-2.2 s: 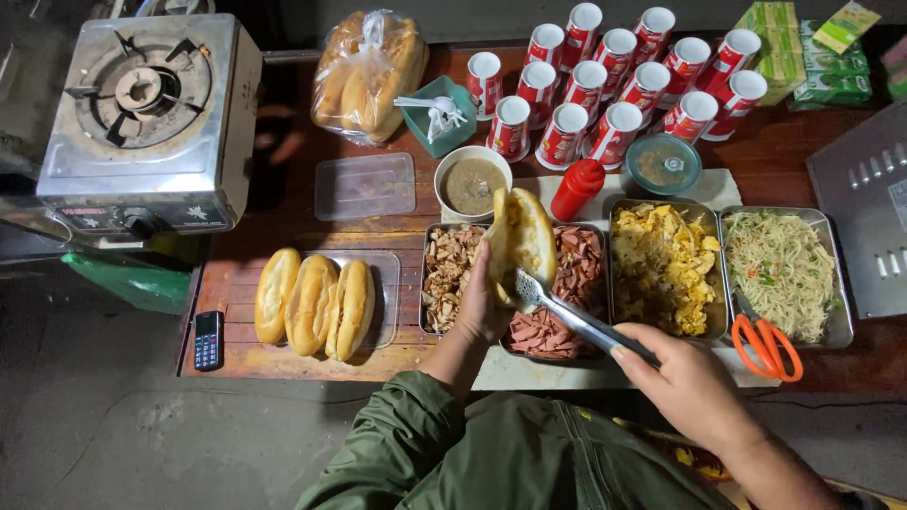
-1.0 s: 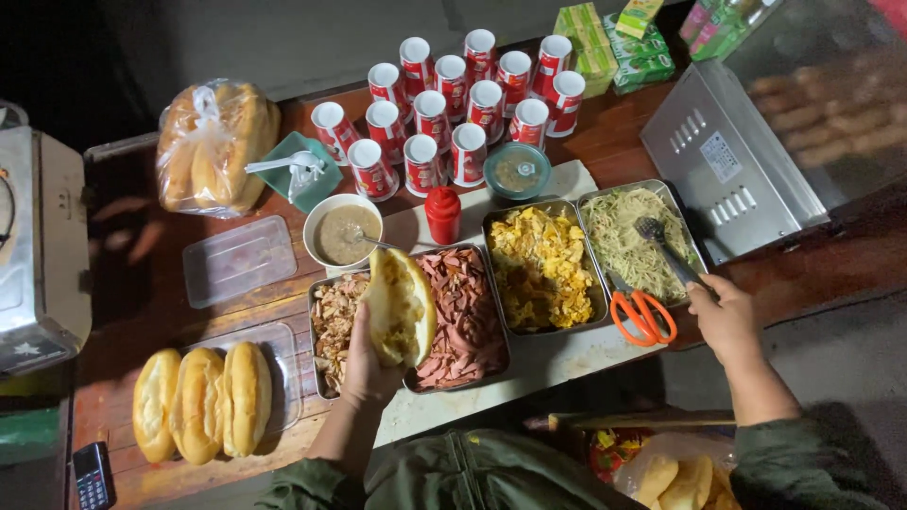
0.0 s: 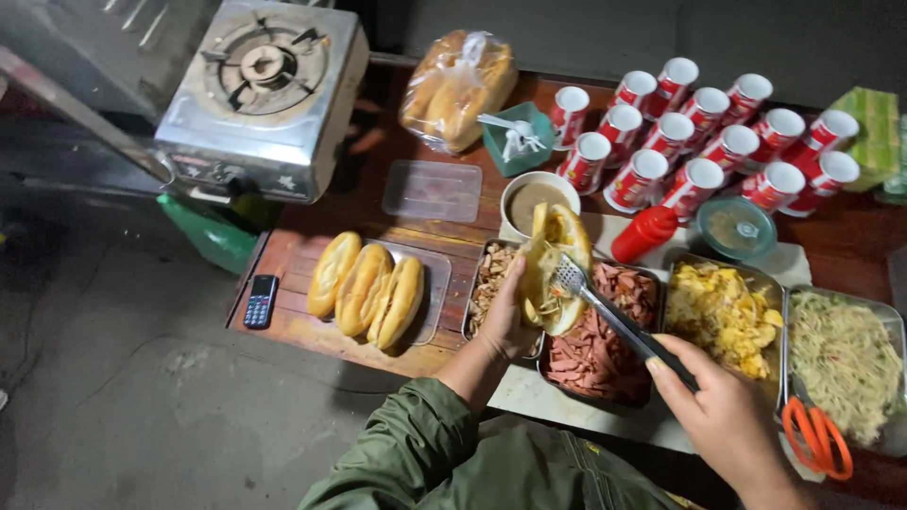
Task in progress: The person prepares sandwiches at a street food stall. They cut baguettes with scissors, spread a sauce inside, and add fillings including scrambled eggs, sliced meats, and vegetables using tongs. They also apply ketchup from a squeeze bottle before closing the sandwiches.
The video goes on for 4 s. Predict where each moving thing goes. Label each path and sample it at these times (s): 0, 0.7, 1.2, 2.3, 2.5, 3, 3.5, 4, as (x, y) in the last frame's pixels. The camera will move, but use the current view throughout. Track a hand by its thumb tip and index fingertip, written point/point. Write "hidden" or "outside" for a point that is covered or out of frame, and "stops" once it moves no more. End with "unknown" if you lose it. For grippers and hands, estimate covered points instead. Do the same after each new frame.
split baguette sandwich: (554, 268) (494, 251) (472, 244) (464, 276) (466, 275) (494, 283) (464, 301) (484, 308)
metal tongs: (621, 320) (528, 301) (506, 291) (609, 340) stops
red ketchup squeeze bottle: (645, 234) (645, 234) (645, 234) (640, 244) (659, 244) (656, 238) (563, 279) (623, 223)
left hand: (524, 258)/(547, 250) (468, 249)/(494, 245) (446, 241)/(476, 236) (424, 275)/(464, 261) (432, 277)/(464, 269) (457, 275)/(493, 268) (424, 289)/(465, 282) (441, 298)/(486, 293)
right hand: (660, 367)/(659, 343) (560, 358)/(561, 319) (533, 345)/(542, 308) (653, 256)/(640, 232) (661, 262)/(665, 226) (626, 277)/(656, 225) (531, 309)/(569, 264) (619, 229)/(624, 214)

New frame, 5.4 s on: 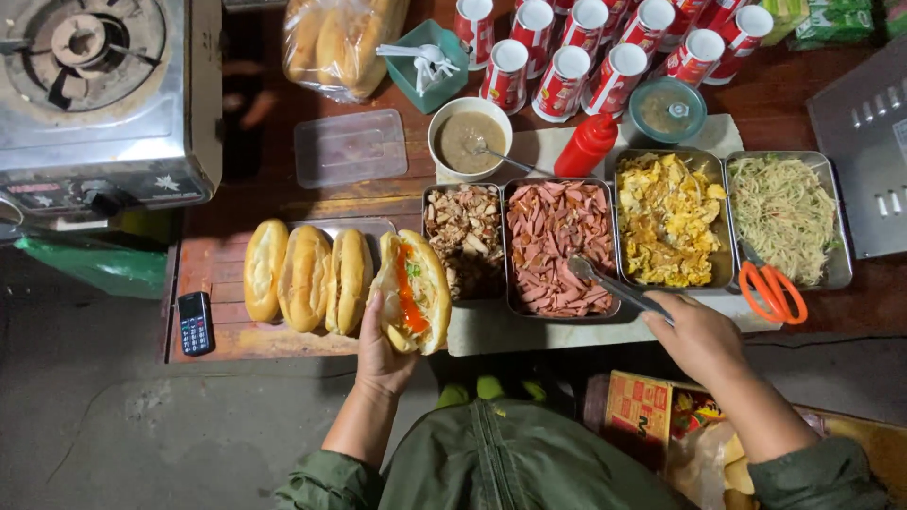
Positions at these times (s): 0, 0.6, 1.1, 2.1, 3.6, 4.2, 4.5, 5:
split baguette sandwich: (412, 292) (432, 291) (450, 278) (430, 289) (375, 321) (383, 320) (408, 303) (411, 306)
metal tongs: (621, 289) (613, 275) (514, 277) (631, 261) (524, 262) (526, 262) (492, 268) (456, 291)
left hand: (373, 283)/(408, 277) (405, 291)/(421, 265) (425, 274)/(448, 260) (402, 291)/(424, 263) (345, 325)/(372, 301) (354, 325)/(378, 302) (378, 306)/(408, 293) (377, 309)/(409, 294)
right hand: (645, 315)/(646, 293) (652, 316)/(644, 295) (568, 318)/(559, 292) (654, 284)/(657, 267) (555, 279)/(553, 256) (559, 282)/(550, 264) (535, 298)/(522, 267) (498, 311)/(490, 281)

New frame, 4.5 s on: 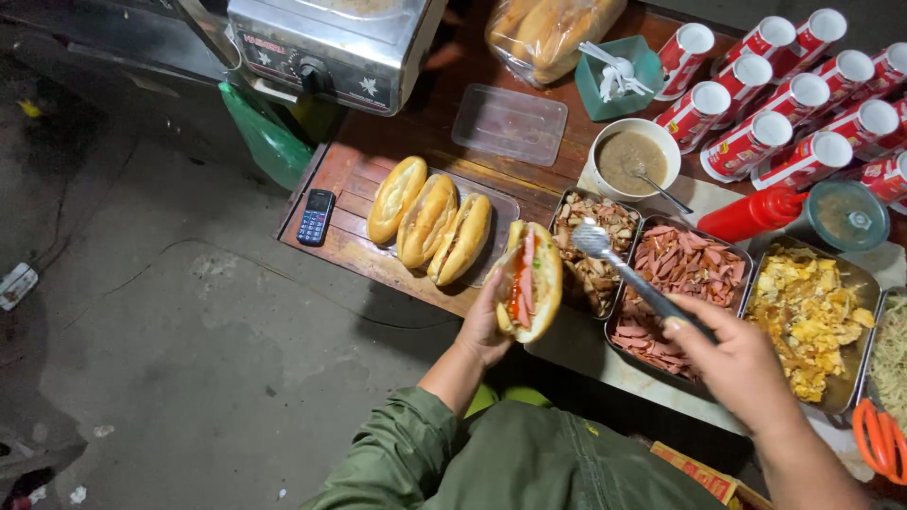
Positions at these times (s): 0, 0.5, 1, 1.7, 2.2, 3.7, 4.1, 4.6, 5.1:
split baguette sandwich: (529, 280) (532, 284) (495, 287) (511, 284) (519, 281) (494, 282) (478, 293) (484, 291) (489, 288)
metal tongs: (641, 283) (600, 288) (626, 305) (637, 312) (608, 300) (654, 308) (638, 314) (603, 309) (632, 297)
left hand: (503, 270)/(530, 272) (503, 272)/(532, 273) (466, 272)/(498, 274) (486, 274)/(514, 272) (493, 272)/(521, 267) (469, 275)/(492, 264) (453, 288)/(470, 274) (459, 284)/(475, 271) (464, 282)/(481, 271)
right hand: (673, 329)/(668, 295) (637, 325)/(634, 294) (650, 334)/(650, 315) (662, 340)/(657, 321) (645, 341)/(634, 315) (678, 344)/(678, 322) (663, 346)/(664, 320) (629, 335)/(625, 307) (658, 321)/(657, 299)

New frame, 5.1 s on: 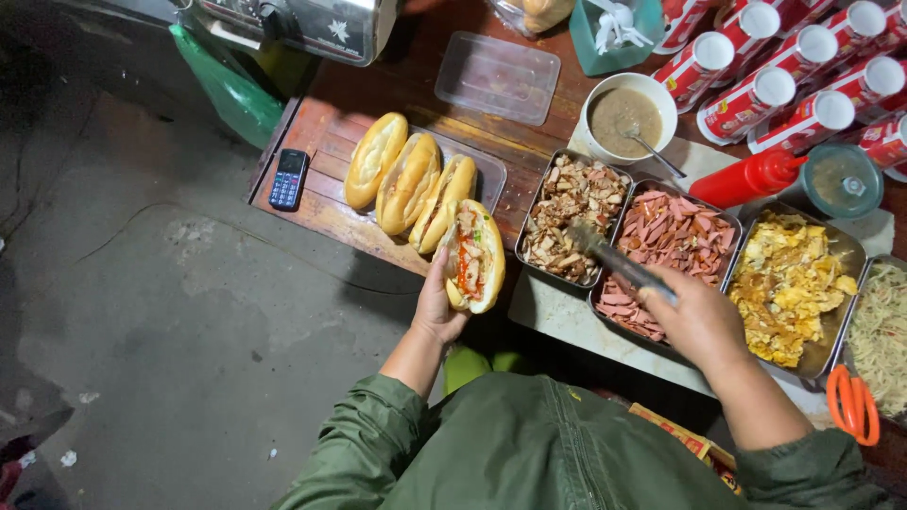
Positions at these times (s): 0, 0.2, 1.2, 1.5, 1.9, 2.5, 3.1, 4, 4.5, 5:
split baguette sandwich: (475, 255) (473, 259) (475, 254) (474, 251) (469, 255) (471, 256) (476, 254) (472, 252) (488, 238) (503, 239)
metal tongs: (622, 264) (608, 241) (642, 207) (632, 223) (613, 239) (654, 213) (662, 207) (667, 221) (633, 236) (656, 230)
left hand: (447, 249)/(466, 237) (445, 243)/(472, 241) (444, 240)/(473, 238) (444, 241)/(467, 236) (443, 249)/(458, 235) (444, 249)/(459, 236) (450, 248)/(465, 236) (446, 246)/(466, 236) (458, 235)/(485, 220) (467, 231)/(506, 224)
right hand: (648, 289)/(647, 266) (632, 278)/(631, 253) (660, 241)/(658, 217) (658, 254)/(653, 233) (637, 263)/(633, 244) (678, 236)/(679, 219) (688, 231)/(688, 217) (693, 243)/(694, 225) (685, 283)/(674, 248) (685, 285)/(679, 252)

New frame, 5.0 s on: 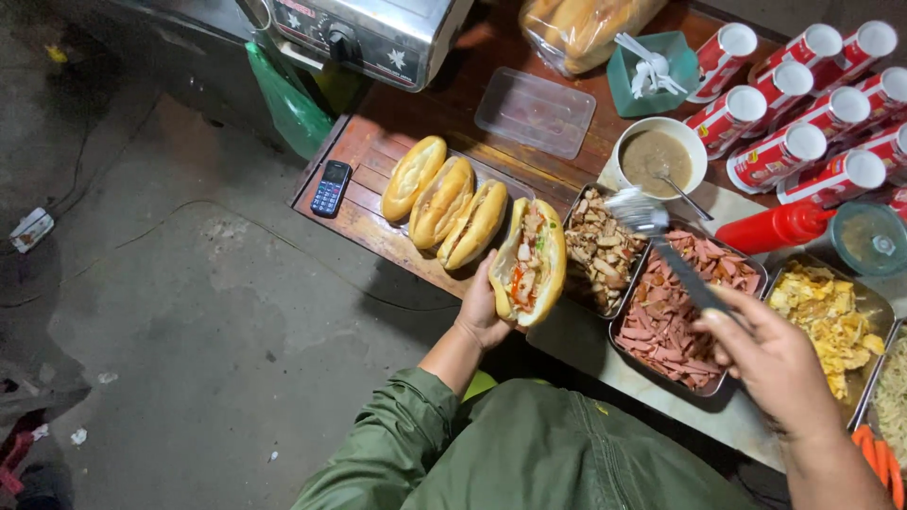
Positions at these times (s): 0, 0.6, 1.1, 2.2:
split baguette sandwich: (529, 262) (569, 271) (519, 241) (516, 218)
metal tongs: (680, 268) (697, 318) stops
left hand: (495, 251)/(533, 248) (560, 269)/(560, 252) (520, 276)/(503, 230) (502, 240)/(498, 207)
right hand: (706, 323)/(702, 291) (584, 289)/(584, 270) (599, 318)/(581, 308) (694, 408)/(677, 402)

